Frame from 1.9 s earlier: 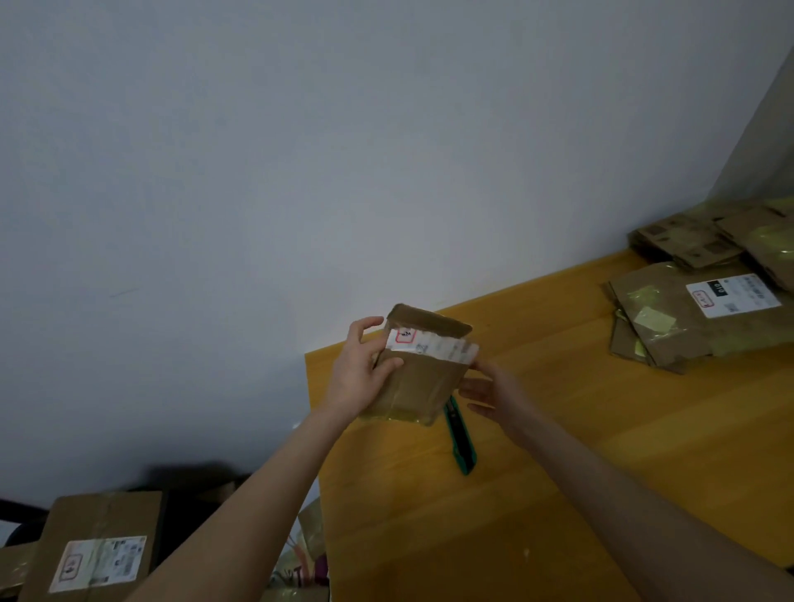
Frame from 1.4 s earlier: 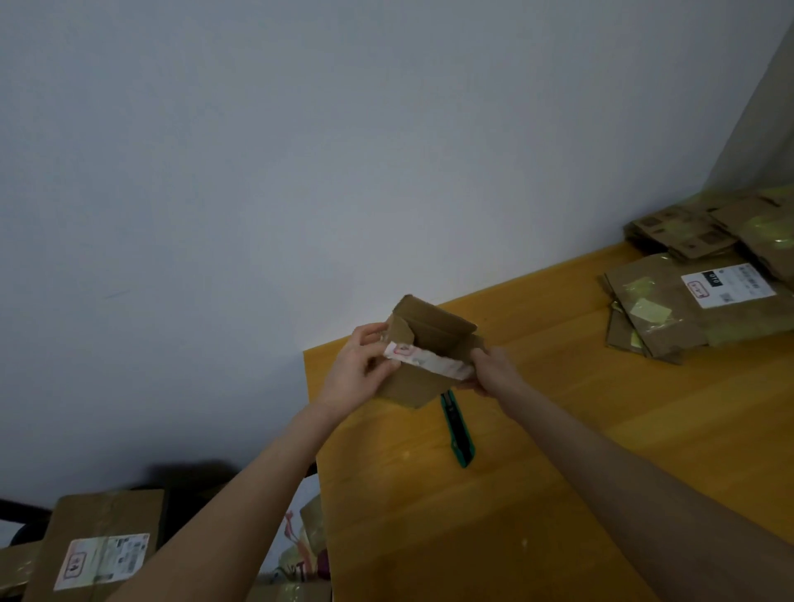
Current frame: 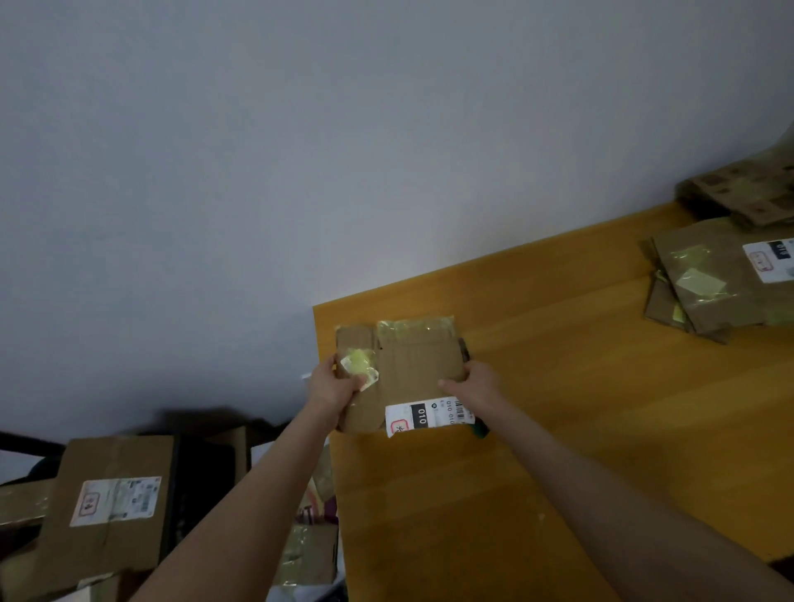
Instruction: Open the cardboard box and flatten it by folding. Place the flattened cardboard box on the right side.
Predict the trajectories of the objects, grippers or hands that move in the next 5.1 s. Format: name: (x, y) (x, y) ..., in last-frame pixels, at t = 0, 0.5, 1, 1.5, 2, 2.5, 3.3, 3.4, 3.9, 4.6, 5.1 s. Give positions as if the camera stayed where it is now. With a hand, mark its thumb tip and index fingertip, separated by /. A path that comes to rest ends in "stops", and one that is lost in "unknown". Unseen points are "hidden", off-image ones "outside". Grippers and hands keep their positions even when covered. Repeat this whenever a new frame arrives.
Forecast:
small cardboard box with torn white label: (402, 376) (405, 392) (398, 387) (400, 388) (398, 387) (400, 391) (600, 330) (673, 331) outside outside outside
green utility knife: (478, 422) (461, 358) (481, 377) stops
left hand: (365, 376)/(344, 358) (369, 399)/(347, 368) (399, 396)/(387, 367) (401, 396)/(387, 369) (401, 400)/(390, 374) (398, 404)/(387, 366) (557, 308)/(533, 323) (619, 306)/(588, 316) outside outside outside
right hand: (438, 380)/(451, 375) (473, 378)/(472, 347) (403, 387)/(402, 360) (405, 388)/(405, 363) (403, 389)/(404, 361) (421, 408)/(443, 361) (656, 312)/(653, 315) (713, 323)/(726, 313) outside outside outside

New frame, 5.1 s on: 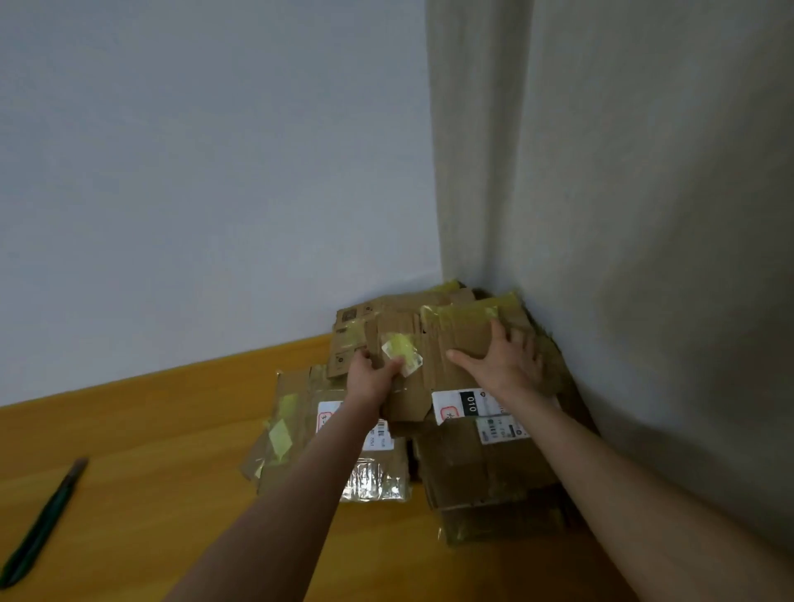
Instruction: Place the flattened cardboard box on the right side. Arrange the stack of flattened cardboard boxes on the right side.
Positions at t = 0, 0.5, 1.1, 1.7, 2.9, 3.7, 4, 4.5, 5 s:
small cardboard box with torn white label: (437, 364) (330, 330) (365, 330) (280, 321) (111, 474) (104, 488) (104, 488) (104, 488) hidden
bunch of flattened taped cardboard: (515, 323) (420, 293) (452, 316) (382, 308) (211, 440) (184, 445) (184, 445) (184, 445) hidden
flattened box with 010 label and yellow diamond sticker: (337, 437) (337, 437) (337, 437) (337, 437) (337, 437) (331, 431) (317, 423) (128, 427) (148, 472)
left hand: (402, 357)/(378, 354) (287, 326)/(283, 328) (326, 327)/(325, 340) (229, 320)/(231, 344) (160, 525)/(154, 443) (292, 427)/(275, 422) (264, 399)/(261, 397) (61, 420)/(46, 414) (165, 502)/(177, 445)
right hand: (446, 352)/(496, 314) (407, 308)/(458, 290) (421, 322)/(461, 332) (361, 312)/(378, 310) (177, 480)/(233, 445) (313, 463)/(356, 402) (305, 430)/(354, 389) (165, 433)/(231, 387) (219, 464)/(248, 436)

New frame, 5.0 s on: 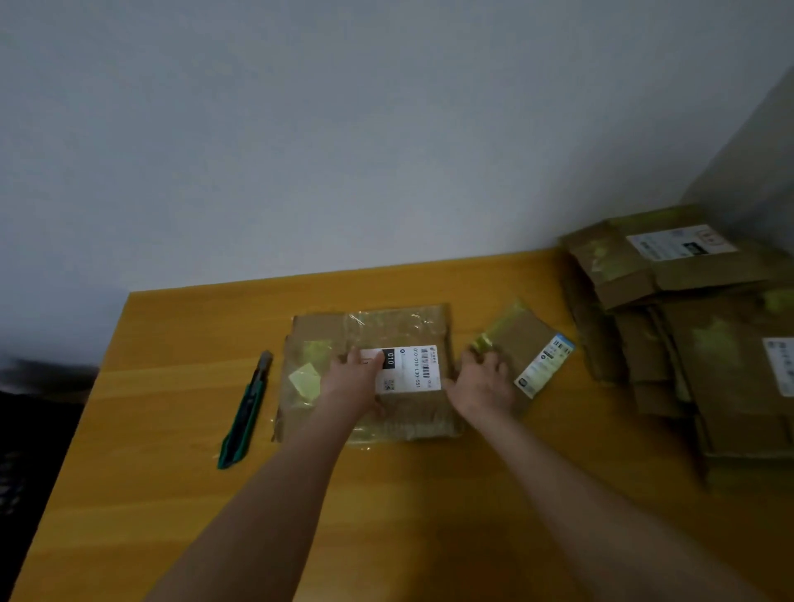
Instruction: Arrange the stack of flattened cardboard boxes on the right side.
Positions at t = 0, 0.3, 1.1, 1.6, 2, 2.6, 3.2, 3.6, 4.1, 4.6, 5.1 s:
small flattened box with blue-tipped label: (521, 354) (517, 367) (484, 254) (373, 384) (362, 372) (379, 361) (430, 358) (408, 348) (372, 368) stops
large flattened box with white shipping label: (738, 372) (738, 372) (738, 372) (738, 372) (738, 372) (738, 372) (738, 372) (738, 372) (738, 372) (738, 372) (774, 371)
left hand: (382, 406)/(379, 351) (427, 386)/(392, 330) (430, 287)/(404, 301) (319, 354)/(293, 330) (342, 366)/(334, 330) (356, 344)/(348, 320) (429, 356)/(401, 322) (385, 345)/(341, 321) (332, 349)/(289, 330) (464, 313)/(440, 281) (721, 362)/(690, 349)
right hand: (444, 376)/(463, 352) (512, 361)/(561, 355) (512, 266)/(513, 267) (392, 350)/(412, 309) (361, 407)/(366, 342) (418, 348)/(406, 328) (511, 358)/(516, 336) (451, 362)/(459, 354) (414, 343)/(423, 310) (535, 299)/(513, 285) (750, 327)/(743, 303)

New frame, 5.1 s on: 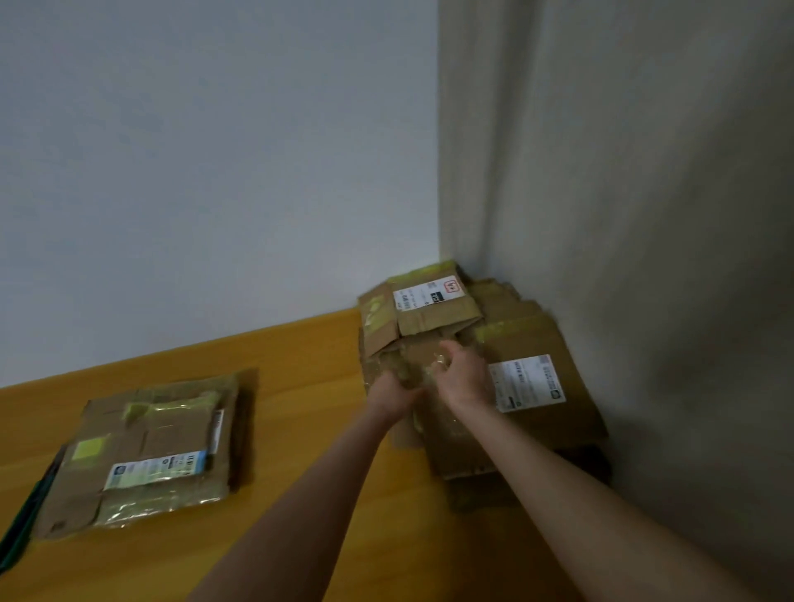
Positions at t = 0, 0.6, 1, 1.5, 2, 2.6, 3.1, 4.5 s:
flattened box with red-stamped white label: (418, 305) (418, 305) (414, 304) (427, 317) (448, 384) (345, 344) (148, 387) (205, 422)
large flattened box with white shipping label: (509, 391) (478, 406) (468, 425) (468, 425) (460, 443) (369, 406) (152, 325) (232, 475)
left hand: (425, 394)/(414, 385) (420, 388)/(408, 387) (361, 322)/(338, 334) (376, 354)/(376, 345) (418, 408)/(401, 402) (305, 362)/(284, 354) (84, 416)/(63, 395) (142, 412)/(134, 415)
right hand: (437, 361)/(440, 341) (468, 337)/(495, 314) (445, 299)/(470, 293) (461, 310)/(484, 320) (480, 395)/(547, 384) (393, 348)/(436, 328) (195, 391)/(262, 351) (238, 409)/(292, 380)

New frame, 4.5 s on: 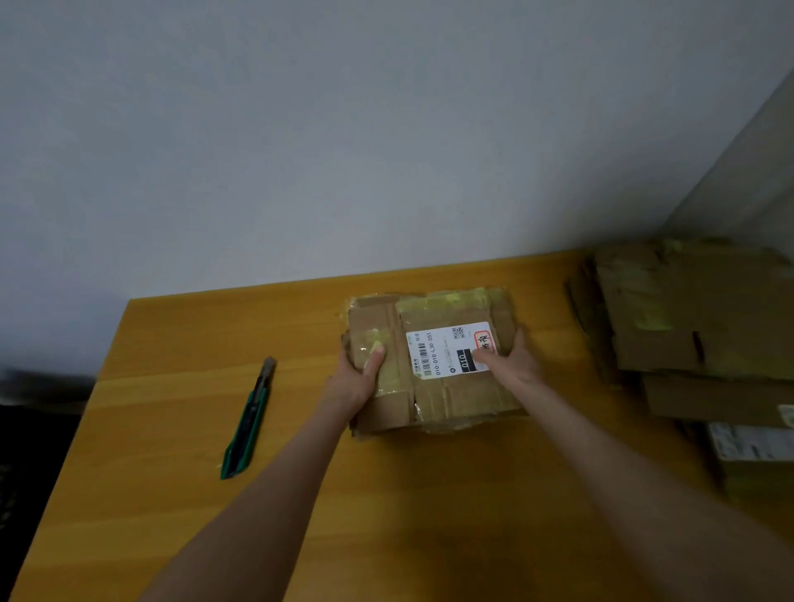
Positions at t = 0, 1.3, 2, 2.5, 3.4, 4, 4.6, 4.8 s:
flattened box with red-stamped white label: (432, 357) (493, 293) (488, 284) stops
large flattened box with white shipping label: (453, 416) (561, 300) (577, 278) stops
large plain flattened box with yellow tape: (701, 310) (701, 310) (701, 310) (694, 302) (746, 339) (753, 353) outside outside
left hand: (386, 339)/(346, 339) (466, 343)/(484, 287) (625, 362)/(609, 281) (676, 283)/(650, 290) (731, 313)/(687, 297) (703, 341)/(654, 332) (707, 301)/(686, 300) (706, 336)/(667, 335)
right hand: (472, 349)/(520, 325) (515, 349)/(499, 283) (613, 349)/(639, 283) (790, 317)/outside outside outside outside outside

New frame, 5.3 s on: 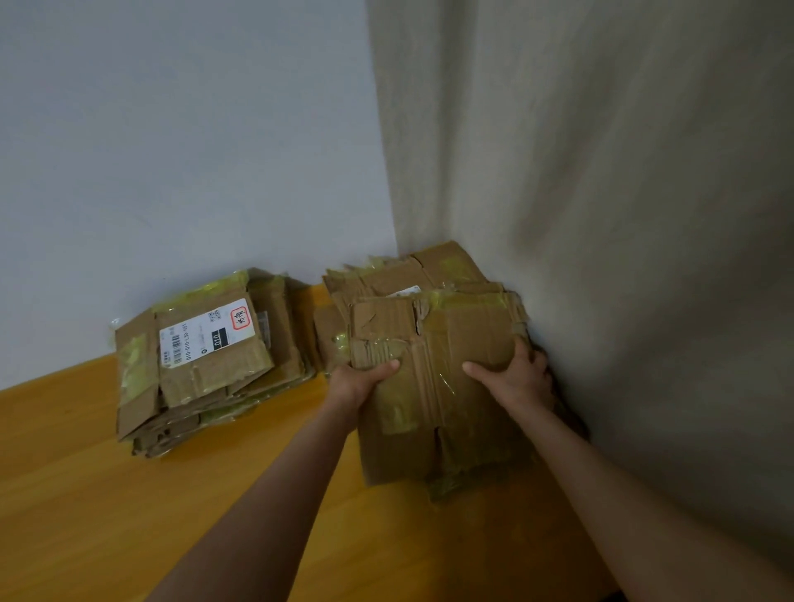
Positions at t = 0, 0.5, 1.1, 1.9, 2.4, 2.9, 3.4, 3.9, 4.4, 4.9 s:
large plain flattened box with yellow tape: (437, 382) (419, 364) (400, 297) (413, 291) (433, 271) stops
small flattened box with white barcode label: (469, 441) (469, 441) (469, 441) (469, 441) (465, 423) (450, 358) (391, 297) (387, 293) stops
left hand: (401, 362)/(373, 363) (371, 342)/(342, 345) (339, 267)/(315, 279) (406, 367)/(387, 316) (419, 444)/(411, 436) (371, 335)/(385, 340) (328, 294)/(327, 295) (394, 356)/(396, 289) (388, 344)/(389, 288) (428, 410)/(411, 418)
right hand: (463, 364)/(519, 337) (461, 336)/(516, 324) (452, 285)/(507, 247) (436, 352)/(440, 297) (461, 433)/(488, 403) (519, 346)/(532, 330) (439, 338)/(463, 274) (424, 352)/(413, 274) (430, 381)/(443, 332) (470, 390)/(499, 370)

